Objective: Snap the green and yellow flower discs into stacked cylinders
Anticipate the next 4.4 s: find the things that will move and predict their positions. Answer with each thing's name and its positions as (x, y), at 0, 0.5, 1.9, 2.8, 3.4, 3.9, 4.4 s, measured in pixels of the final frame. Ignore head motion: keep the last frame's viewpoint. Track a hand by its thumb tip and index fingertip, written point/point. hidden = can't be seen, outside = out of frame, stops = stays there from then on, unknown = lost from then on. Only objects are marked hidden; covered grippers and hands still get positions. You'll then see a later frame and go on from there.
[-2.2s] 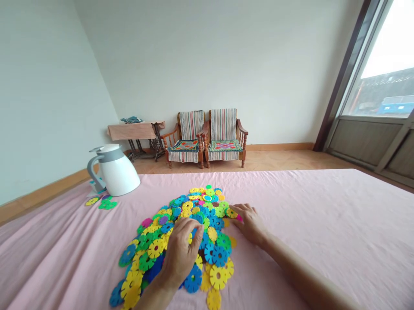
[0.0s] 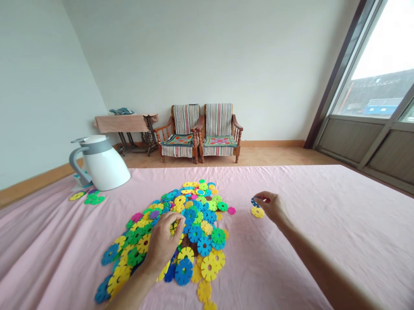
blue flower disc: (255, 202) (248, 186) stops
green flower disc: (218, 236) (218, 236) (221, 227) (281, 199) stops
light blue flower disc: (219, 244) (219, 244) (219, 244) (219, 244) (219, 244) (228, 238) (250, 190)
left hand: (184, 220)/(184, 222) (183, 220)/(184, 222) (185, 220)/(185, 222) (184, 221)/(185, 222) (192, 228)/(194, 229) (196, 229)/(198, 231) (196, 230)/(198, 231)
right hand: (254, 199)/(252, 200) (255, 189)/(253, 187) (224, 225)/(220, 229) (282, 193)/(279, 189) (216, 249)/(214, 244) (224, 249)/(219, 239) (252, 189)/(251, 189)

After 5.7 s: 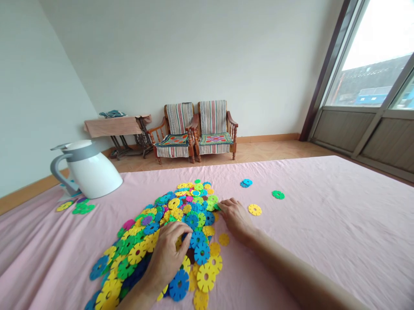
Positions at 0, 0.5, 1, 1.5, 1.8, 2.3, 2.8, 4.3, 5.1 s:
green flower disc: (217, 208) (236, 200) (256, 197) (274, 195) stops
blue flower disc: (202, 253) (202, 253) (202, 253) (202, 253) (206, 256) (249, 187) (258, 210) stops
left hand: (192, 234)/(193, 235) (192, 234)/(194, 235) (191, 232)/(192, 234) (178, 227)/(179, 226) (179, 227)/(180, 227) (178, 228)/(180, 228) (180, 228)/(181, 230) (180, 228)/(182, 229) (195, 239)/(200, 231)
right hand: (220, 211)/(217, 212) (240, 197)/(236, 198) (261, 189)/(257, 186) (207, 265)/(200, 248) (212, 254)/(210, 250) (252, 187)/(251, 187) (258, 192)/(255, 193) (229, 195)/(228, 200) (261, 228)/(260, 238)

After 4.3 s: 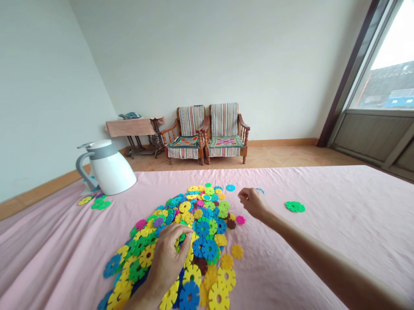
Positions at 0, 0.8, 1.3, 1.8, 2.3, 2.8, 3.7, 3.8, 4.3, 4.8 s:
blue flower disc: (275, 221) (275, 221) (275, 221) (277, 221) (279, 218) (261, 196) stops
blue flower disc: hidden (205, 244) (250, 231) (261, 195) (262, 197) hidden hidden hidden hidden hidden
yellow flower disc: hidden hidden hidden hidden hidden hidden hidden hidden (211, 252) (258, 216)
left hand: (192, 234)/(193, 235) (207, 247)/(212, 239) (253, 232)/(252, 232) (259, 192)/(262, 192) (214, 229)/(215, 220) (188, 223)/(191, 215) (177, 218)/(179, 213) (178, 218)/(180, 214) (186, 224)/(182, 209) (197, 235)/(197, 218)
right hand: (243, 202)/(242, 208) (280, 243)/(278, 254) (276, 224)/(274, 215) (275, 224)/(275, 217) (282, 220)/(280, 220) (268, 196)/(265, 195) (188, 253)/(187, 229) (196, 254)/(193, 233) (210, 259)/(207, 245) (259, 210)/(257, 211)

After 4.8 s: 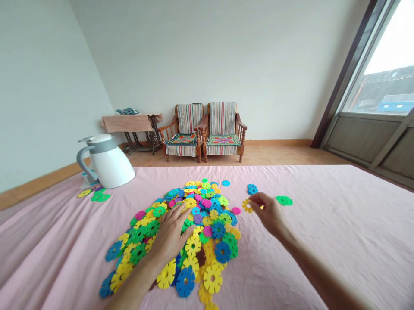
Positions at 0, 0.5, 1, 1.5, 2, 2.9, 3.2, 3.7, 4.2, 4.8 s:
yellow flower disc: (248, 206) (264, 208) stops
blue flower disc: (223, 251) (223, 251) (228, 246) (252, 188) stops
blue flower disc: (218, 230) (218, 230) (218, 230) (218, 230) (219, 231) (251, 193) (248, 191) stops
right hand: (250, 202)/(249, 203) (236, 230)/(230, 228) (232, 246)/(225, 249) (261, 192)/(257, 187) (221, 241)/(214, 224) (255, 194)/(254, 192) (247, 202)/(243, 201) (227, 227)/(226, 216) (238, 210)/(235, 208) (240, 219)/(231, 208)

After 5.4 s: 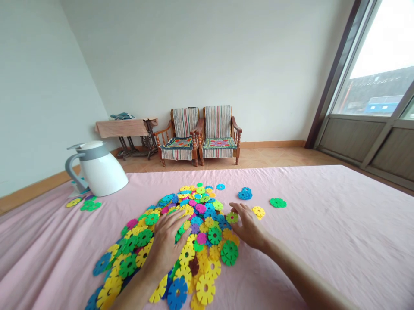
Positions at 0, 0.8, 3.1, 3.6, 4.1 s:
lime green flower disc: (232, 218) (236, 238) (206, 184) (210, 182) (210, 182)
left hand: (189, 228)/(192, 216) (240, 240)/(236, 235) (202, 185)/(200, 183) (209, 182)/(208, 178) (216, 190)/(216, 185)
right hand: (236, 222)/(230, 205) (240, 246)/(239, 215) (255, 255)/(240, 238) unknown

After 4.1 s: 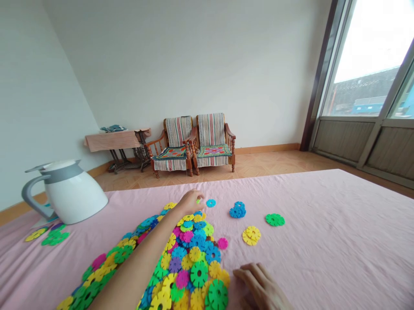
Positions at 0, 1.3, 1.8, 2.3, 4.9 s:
left hand: (204, 208)/(205, 202) (196, 205)/(197, 199) (197, 198)/(196, 194) (201, 211)/(200, 205) (186, 231)/(184, 228)

